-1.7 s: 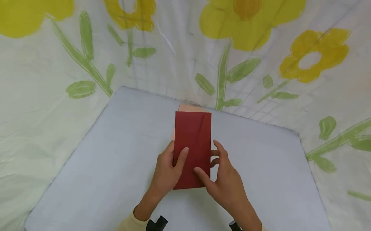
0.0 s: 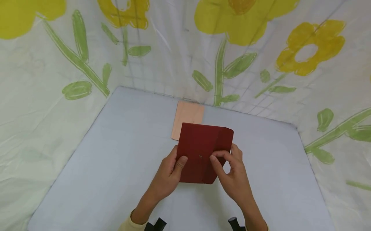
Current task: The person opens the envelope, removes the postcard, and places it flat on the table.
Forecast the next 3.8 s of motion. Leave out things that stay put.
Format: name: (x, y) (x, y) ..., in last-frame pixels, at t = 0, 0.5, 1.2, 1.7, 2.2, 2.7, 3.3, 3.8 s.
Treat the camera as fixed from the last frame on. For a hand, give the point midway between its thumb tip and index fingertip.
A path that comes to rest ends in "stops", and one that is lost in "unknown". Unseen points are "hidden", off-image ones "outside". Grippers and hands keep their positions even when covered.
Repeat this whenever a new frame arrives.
red envelope: (198, 153) (174, 144) (164, 145) (170, 149) (177, 149) (188, 156) (190, 156) (183, 155)
green postcard with four large characters: hidden (236, 145) (228, 150) stops
left hand: (187, 154) (163, 146) (152, 147) (159, 148) (169, 149) (183, 154) (182, 157) (175, 153)
right hand: (209, 159) (246, 148) (236, 151) (230, 146) (193, 156) (191, 163) (193, 160) (186, 160)

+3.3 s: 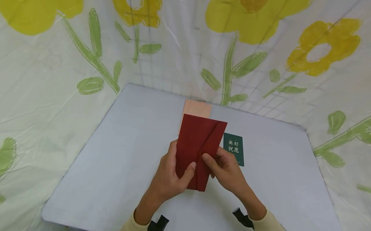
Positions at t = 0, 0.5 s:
left hand: (190, 152) (183, 149)

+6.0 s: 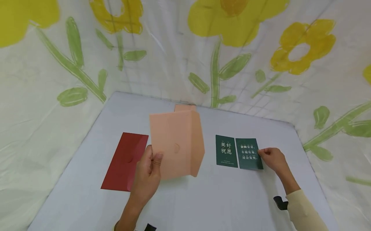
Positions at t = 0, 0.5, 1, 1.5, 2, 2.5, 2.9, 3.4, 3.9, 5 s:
pink envelope: (173, 145) (173, 145) (179, 150) (190, 155) (194, 156) (194, 159) (173, 165) (123, 157) (124, 160) (128, 162)
pink envelope: (185, 108) (185, 108) (185, 108) (185, 108) (185, 108) (185, 108) (185, 108) (185, 108) (185, 108) (188, 125)
left hand: (161, 153) (161, 154) (168, 156) (180, 153) (184, 154) (183, 156) (165, 154) (117, 139) (118, 143) (121, 151)
right hand: (259, 153) (257, 156) (238, 147) (203, 165) (202, 165) (199, 162) (179, 168) (177, 169) (179, 167) (197, 137)

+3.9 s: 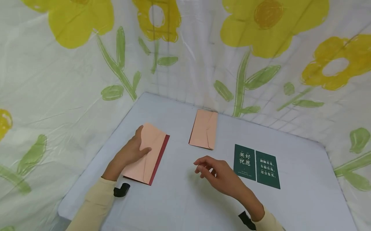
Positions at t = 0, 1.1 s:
left hand: (143, 137) (144, 145)
right hand: (195, 168) (215, 142)

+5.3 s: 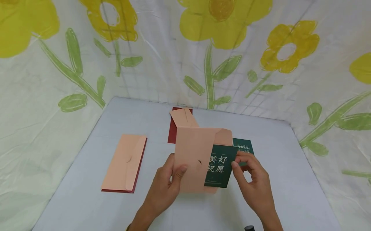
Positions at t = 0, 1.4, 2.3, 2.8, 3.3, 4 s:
pink envelope: (197, 160) (191, 158) (187, 159) stops
green postcard with four large characters: (219, 166) (279, 150) (269, 155) (266, 155) stops
left hand: (185, 165) (180, 163) (176, 163) stops
right hand: (231, 164) (293, 148) (279, 151) (276, 152) (274, 153) (264, 144)

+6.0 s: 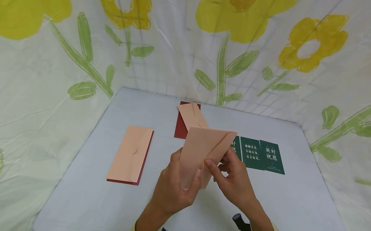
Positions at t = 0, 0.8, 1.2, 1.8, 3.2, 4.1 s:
pink envelope: (202, 155) (195, 157) (187, 161) (134, 151) (133, 155) (133, 156)
left hand: (192, 161) (187, 161) (179, 162) (125, 142) (122, 149) (124, 155)
right hand: (206, 156) (199, 162) (191, 166) (198, 163) (204, 145) (204, 130)

